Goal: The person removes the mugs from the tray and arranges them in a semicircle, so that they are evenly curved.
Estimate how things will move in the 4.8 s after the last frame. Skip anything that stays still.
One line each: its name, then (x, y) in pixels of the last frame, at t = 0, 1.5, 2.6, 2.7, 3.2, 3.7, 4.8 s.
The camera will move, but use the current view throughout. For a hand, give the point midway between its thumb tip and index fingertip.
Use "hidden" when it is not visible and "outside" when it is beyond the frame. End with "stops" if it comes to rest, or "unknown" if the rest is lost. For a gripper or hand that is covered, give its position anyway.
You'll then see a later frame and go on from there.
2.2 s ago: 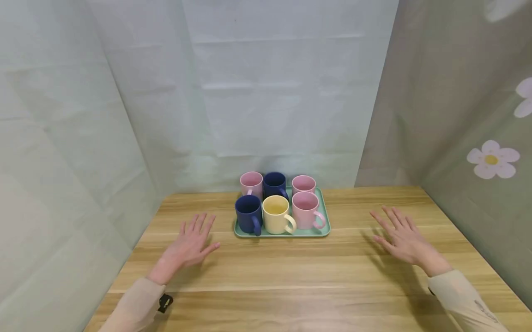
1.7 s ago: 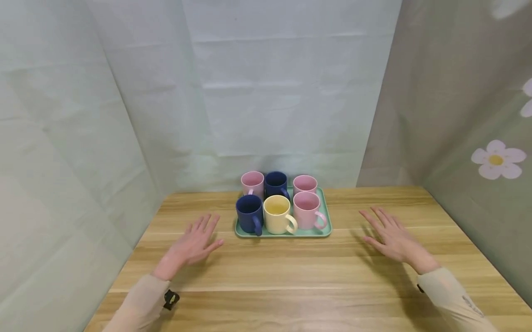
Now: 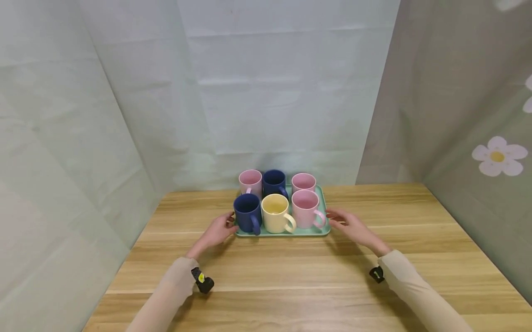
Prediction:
pink mug: (304, 209) (305, 210) (310, 210) (311, 211) (316, 212) (312, 214) (312, 227)
right hand: (318, 217) (309, 220) (317, 217) (319, 217) (325, 219) (323, 221) (325, 233)

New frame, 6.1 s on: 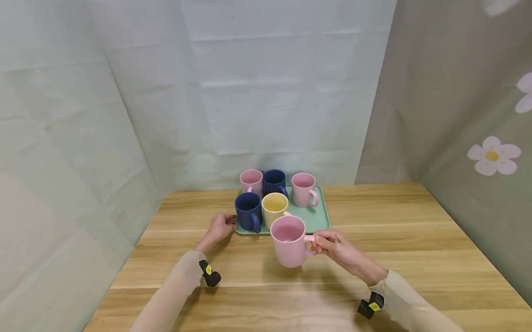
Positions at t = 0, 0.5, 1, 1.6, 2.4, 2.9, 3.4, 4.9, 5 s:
pink mug: (288, 241) (276, 249) (264, 260) (251, 281) (237, 300) (231, 303) stops
right hand: (305, 244) (293, 250) (282, 262) (269, 277) (258, 297) (254, 304) (254, 310) (254, 302) (254, 289)

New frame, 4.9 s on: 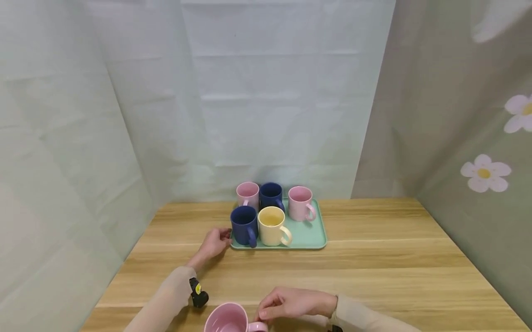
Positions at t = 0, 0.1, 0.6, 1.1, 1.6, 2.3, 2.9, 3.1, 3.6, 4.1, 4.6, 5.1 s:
yellow mug: (272, 226) (272, 226) (272, 226) (272, 226) (272, 225) (272, 226) (272, 225) (273, 228) (269, 240) (257, 258) (247, 280) (249, 283)
right hand: (249, 321) (250, 306) (264, 252) (275, 232) (274, 233) (275, 232) (277, 230) (278, 233) (278, 244) (268, 261) (260, 280) (262, 291)

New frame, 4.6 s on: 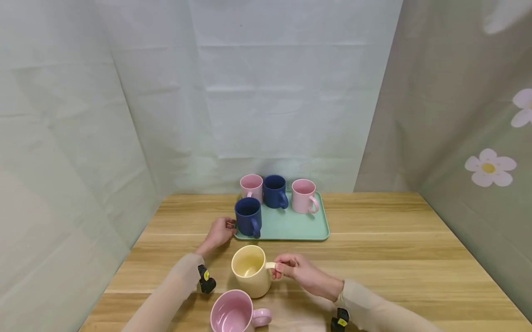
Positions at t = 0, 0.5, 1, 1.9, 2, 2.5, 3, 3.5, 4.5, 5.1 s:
dark blue mug: (249, 217) (249, 217) (249, 217) (249, 217) (249, 217) (248, 216) (250, 217) (250, 218) (256, 234) (265, 241)
right hand: (264, 271) (266, 281) (266, 274) (253, 232) (251, 231) (242, 227) (247, 227) (250, 227) (265, 246) (273, 254)

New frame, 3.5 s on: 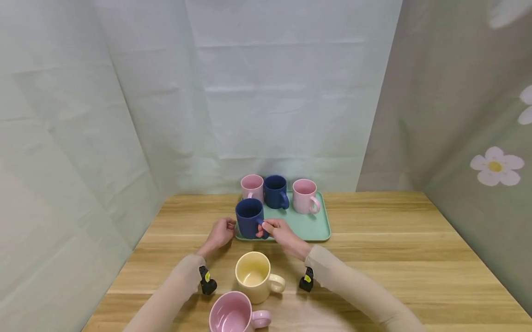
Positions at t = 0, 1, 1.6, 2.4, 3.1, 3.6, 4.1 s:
dark blue mug: (250, 219) (256, 235) (265, 242) (276, 248) stops
right hand: (250, 228) (264, 247) (273, 255) (284, 260) (284, 264) (289, 254) (299, 230)

